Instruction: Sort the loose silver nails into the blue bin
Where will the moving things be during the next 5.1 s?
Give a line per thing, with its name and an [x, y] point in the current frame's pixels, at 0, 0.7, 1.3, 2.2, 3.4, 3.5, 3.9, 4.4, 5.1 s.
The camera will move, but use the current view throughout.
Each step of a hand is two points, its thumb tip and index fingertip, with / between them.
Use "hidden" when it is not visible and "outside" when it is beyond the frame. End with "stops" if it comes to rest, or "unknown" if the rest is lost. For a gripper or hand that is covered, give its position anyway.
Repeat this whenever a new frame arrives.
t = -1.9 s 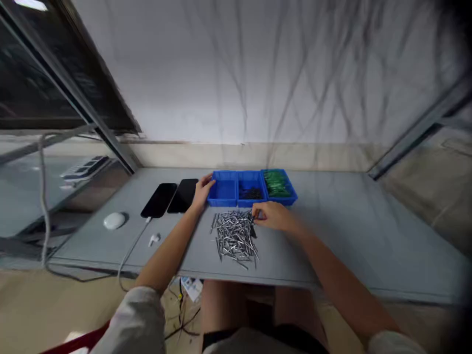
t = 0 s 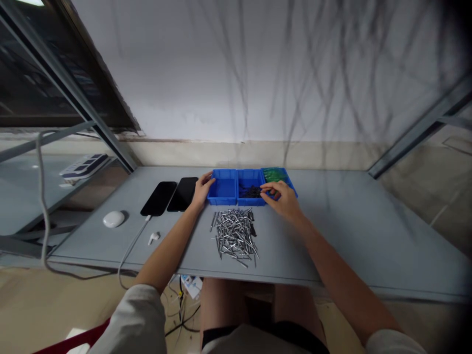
small black screw: hidden hidden [256, 219] [255, 218] [268, 189] [268, 189] [259, 191] hidden hidden
right hand: [262, 193]/[259, 188] [257, 204]/[254, 202] [261, 218]/[255, 218] [259, 221]/[258, 220] [269, 190]/[268, 190] [269, 190]/[268, 190] [260, 191]/[258, 190] [258, 197]/[254, 189] [254, 214]/[250, 212]

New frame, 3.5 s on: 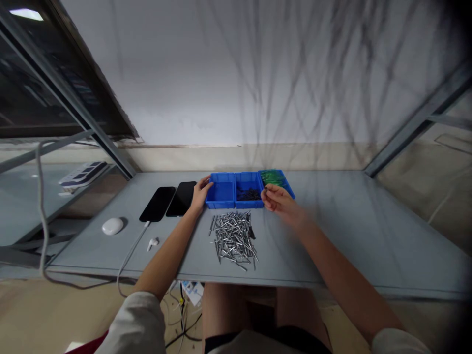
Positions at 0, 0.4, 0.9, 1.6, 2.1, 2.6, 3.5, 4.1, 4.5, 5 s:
small black screw: hidden hidden hidden [249, 216] [249, 216] [250, 214] [259, 193] [273, 190] [261, 189] [261, 192]
right hand: [266, 192]/[265, 192] [258, 194]/[256, 193] [256, 200]/[253, 192] [253, 217]/[249, 215] [252, 216]/[249, 216] [254, 214]/[251, 216] [262, 191]/[261, 192] [276, 183]/[277, 184] [262, 190]/[260, 190] [264, 191]/[261, 193]

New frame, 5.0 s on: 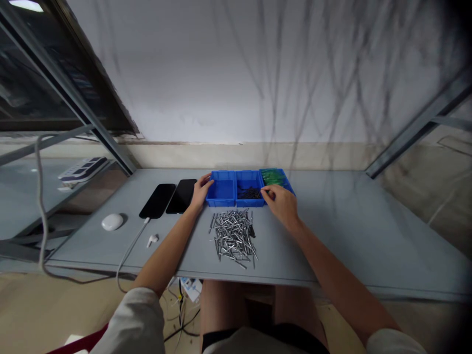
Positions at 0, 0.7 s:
right hand: [265, 190]/[262, 192] [253, 209]/[250, 209]

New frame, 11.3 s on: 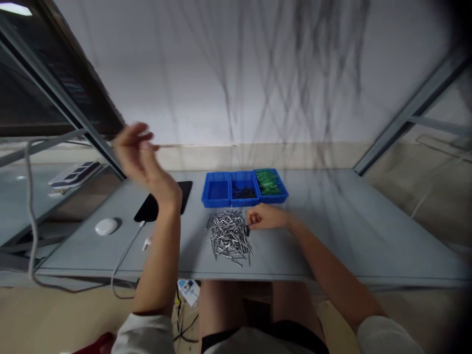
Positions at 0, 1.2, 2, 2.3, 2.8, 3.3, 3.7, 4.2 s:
small black screw: [249, 225] [252, 192] hidden hidden hidden hidden hidden hidden
bunch of black screws: [247, 232] [247, 232] [247, 232] [247, 232] [247, 232] [248, 230] [251, 227] [252, 204]
left hand: [146, 148]/[141, 130] [206, 181]/[205, 179] [207, 182]/[207, 181] stops
right hand: [253, 229]/[251, 227] [253, 194]/[252, 192] [255, 190]/[252, 189] [253, 199]/[250, 197] [251, 234]/[253, 227] [251, 239]/[252, 227] [254, 237]/[253, 226] [259, 211]/[252, 206]

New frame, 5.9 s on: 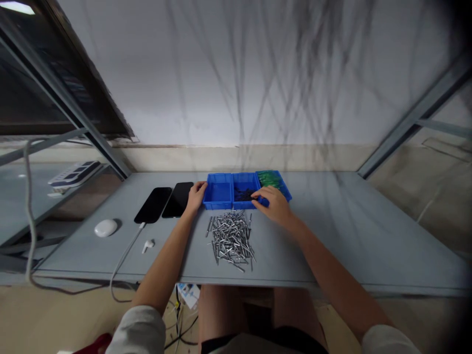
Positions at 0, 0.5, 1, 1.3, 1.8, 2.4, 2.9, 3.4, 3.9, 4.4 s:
small black screw: hidden [248, 230] [249, 230] [251, 230] [252, 227] [251, 225] [254, 200] [262, 190] [251, 195] hidden
right hand: [253, 201]/[251, 199] [250, 234]/[253, 230] [251, 236]/[251, 229] [252, 236]/[252, 230] [255, 231]/[255, 228] [256, 227]/[254, 228] [255, 198]/[255, 199] [262, 188]/[263, 189] [251, 198]/[249, 196] [251, 205]/[246, 201]

